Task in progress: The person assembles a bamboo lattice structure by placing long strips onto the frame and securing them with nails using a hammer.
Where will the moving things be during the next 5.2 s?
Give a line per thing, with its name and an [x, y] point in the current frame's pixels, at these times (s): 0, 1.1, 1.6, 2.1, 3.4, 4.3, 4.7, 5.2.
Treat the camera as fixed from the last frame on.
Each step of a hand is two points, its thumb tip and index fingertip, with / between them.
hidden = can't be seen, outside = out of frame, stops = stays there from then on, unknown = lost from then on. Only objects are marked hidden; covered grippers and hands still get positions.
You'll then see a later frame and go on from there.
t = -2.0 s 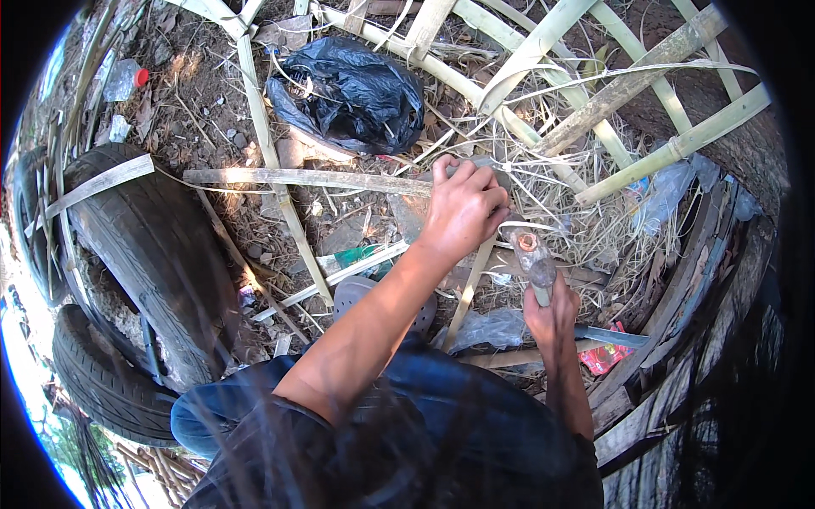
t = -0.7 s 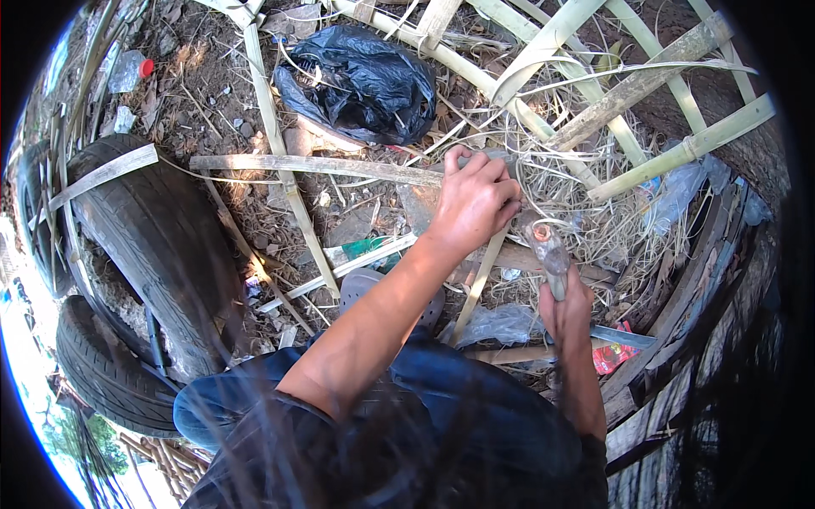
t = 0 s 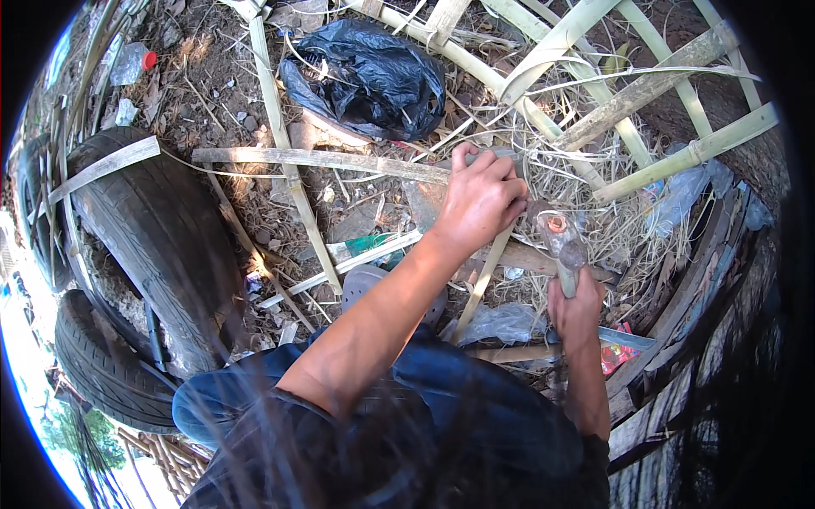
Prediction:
hammer with pale wooden handle: [567, 270] [558, 269] [596, 297] [638, 404] [574, 459] [574, 448] [586, 454] [584, 447]
long weathered bamboo strip: [354, 162] [359, 166] [370, 177] [347, 281] stops
left hand: [518, 205]/[515, 200] [439, 184]/[373, 164] [434, 185]/[385, 162] [334, 128]/[238, 80] [384, 359]/[378, 339] [342, 272]/[360, 240] [361, 264]/[369, 232] [466, 300]/[475, 269]
right hand: [556, 279]/[563, 263] [548, 273]/[557, 260] [583, 303]/[595, 293] [624, 408]/[631, 400] [566, 461]/[574, 453] [566, 456]/[576, 446] [570, 453]/[580, 441] [572, 452]/[582, 441]

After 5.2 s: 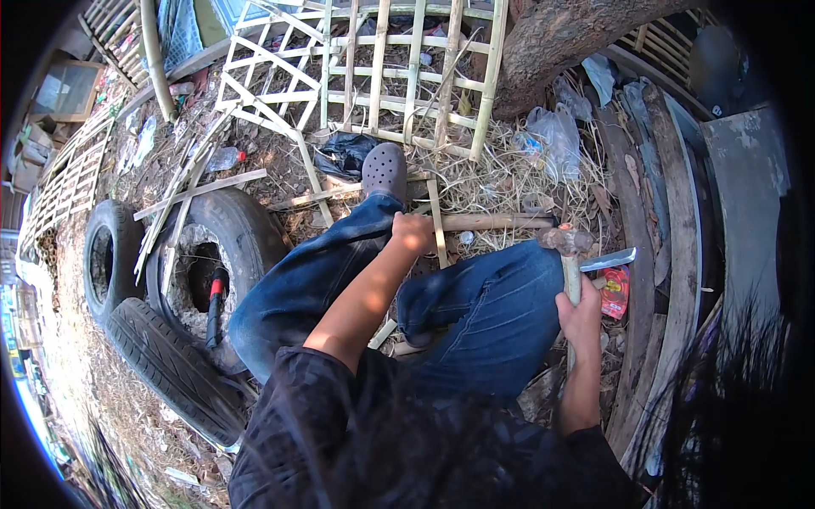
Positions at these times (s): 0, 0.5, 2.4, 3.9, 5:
hammer with pale wooden handle: [572, 285] [570, 279] [548, 218] [455, 242] [452, 221]
left hand: [425, 240]/[426, 225] [408, 199]/[407, 189] [380, 197]/[371, 182] [390, 194]/[369, 197] [389, 197]/[367, 203]
right hand: [563, 293]/[566, 282] [561, 285]/[562, 277] [524, 226]/[535, 230] [437, 238]/[445, 241] [443, 219]/[449, 221]

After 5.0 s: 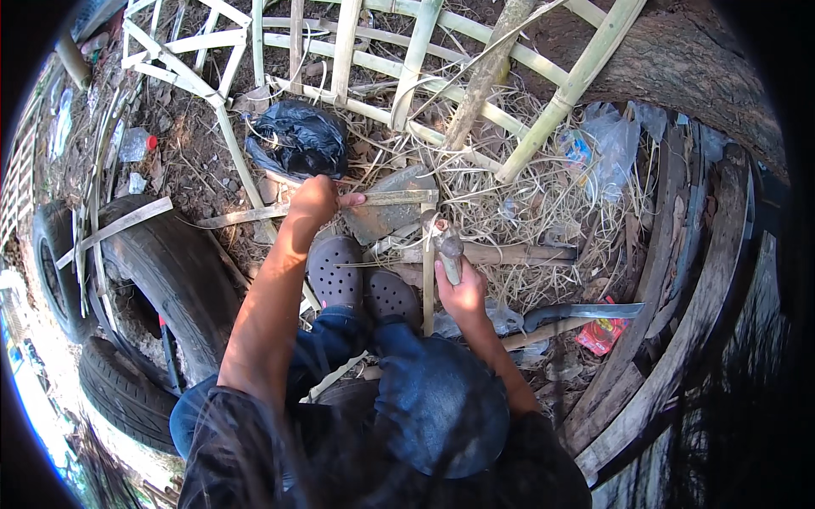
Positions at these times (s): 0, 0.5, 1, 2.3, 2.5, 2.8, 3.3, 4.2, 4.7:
hammer with pale wooden handle: [452, 265] [479, 259] [494, 279] [459, 251] [463, 250] [469, 252] [471, 253] [483, 258] [469, 254]
long weathered bamboo strip: [318, 205] [320, 203] [297, 215] [314, 215] [320, 216] [323, 216] [339, 208] [345, 202] [325, 208]
pale yellow bamboo strip: [428, 270] [428, 270] [428, 270] [428, 270] [428, 270] [428, 270] [428, 270] [453, 266] [441, 268]
left hand: [363, 202]/[330, 201] [371, 200]/[335, 201] [383, 200]/[340, 205] [361, 221]/[344, 194] [364, 222]/[353, 191] [370, 218]/[361, 187] [378, 235]/[375, 179] [406, 220]/[411, 175] [365, 209]/[341, 192]
right hand: [439, 262]/[448, 263] [461, 261]/[469, 262] [475, 279]/[480, 281] [434, 248]/[441, 248] [434, 246]/[444, 243] [440, 248]/[449, 243] [442, 251]/[451, 238] [457, 252]/[469, 249] [445, 250]/[457, 245]

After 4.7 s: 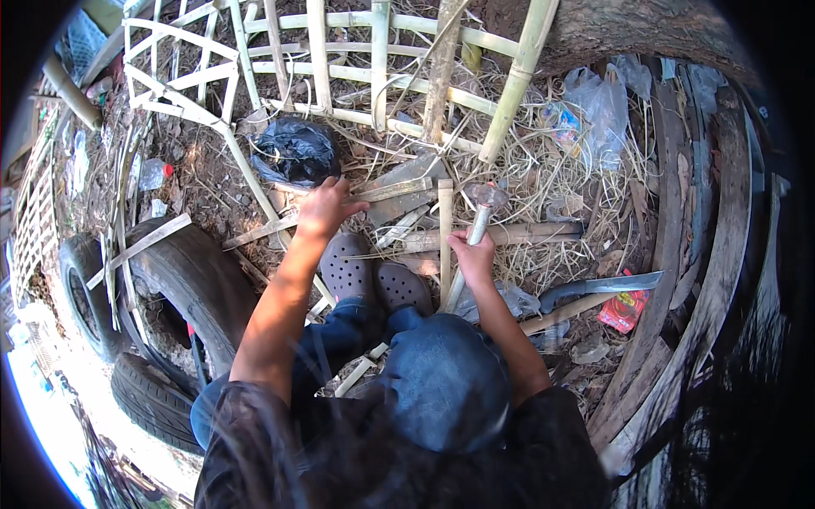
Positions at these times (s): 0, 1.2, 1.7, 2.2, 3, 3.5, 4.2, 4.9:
hammer with pale wooden handle: [474, 239] [525, 268] [530, 270] [583, 317] [689, 402] [719, 371] [627, 449] [636, 496]
left hand: [367, 206]/[343, 193] [435, 146]/[417, 146] [389, 147]/[382, 149] [281, 162]/[262, 165] [61, 93]/[52, 101] [18, 279]/[24, 280] outside [237, 404]/[230, 409]
right hand: [449, 237]/[461, 232] [502, 274]/[506, 267] [507, 274]/[511, 269] [560, 321]/[561, 317] [692, 384]/[692, 384] [710, 367]/[708, 362] [610, 444]/[613, 447] [617, 492]/[630, 474]

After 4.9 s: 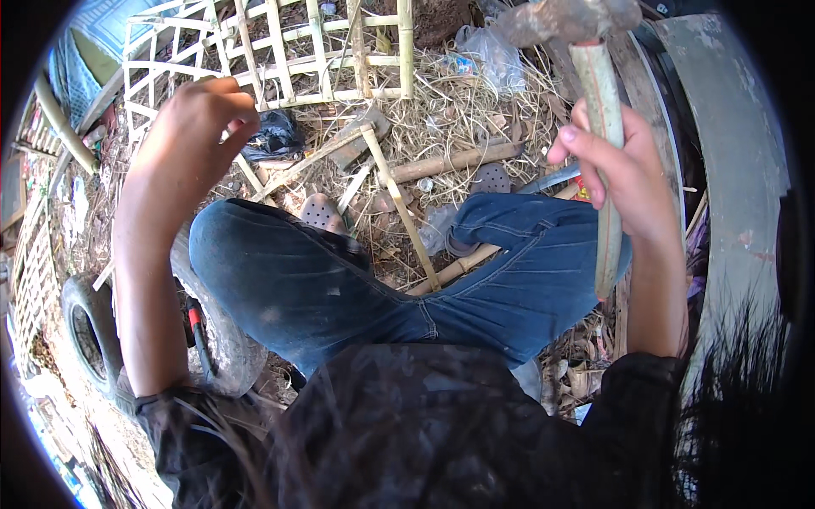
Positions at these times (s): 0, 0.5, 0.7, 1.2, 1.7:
hammer with pale wooden handle: [607, 140] [467, 182] [431, 183] [403, 176] [430, 174]
left hand: [249, 121]/[245, 119] [360, 154]/[365, 139] [372, 166]/[376, 142] [373, 164]/[377, 136] [394, 160]/[400, 111]
right hand: [570, 128]/[575, 128] [441, 168]/[452, 173] [405, 169]/[416, 172] [377, 160]/[377, 164] [403, 157]/[411, 156]

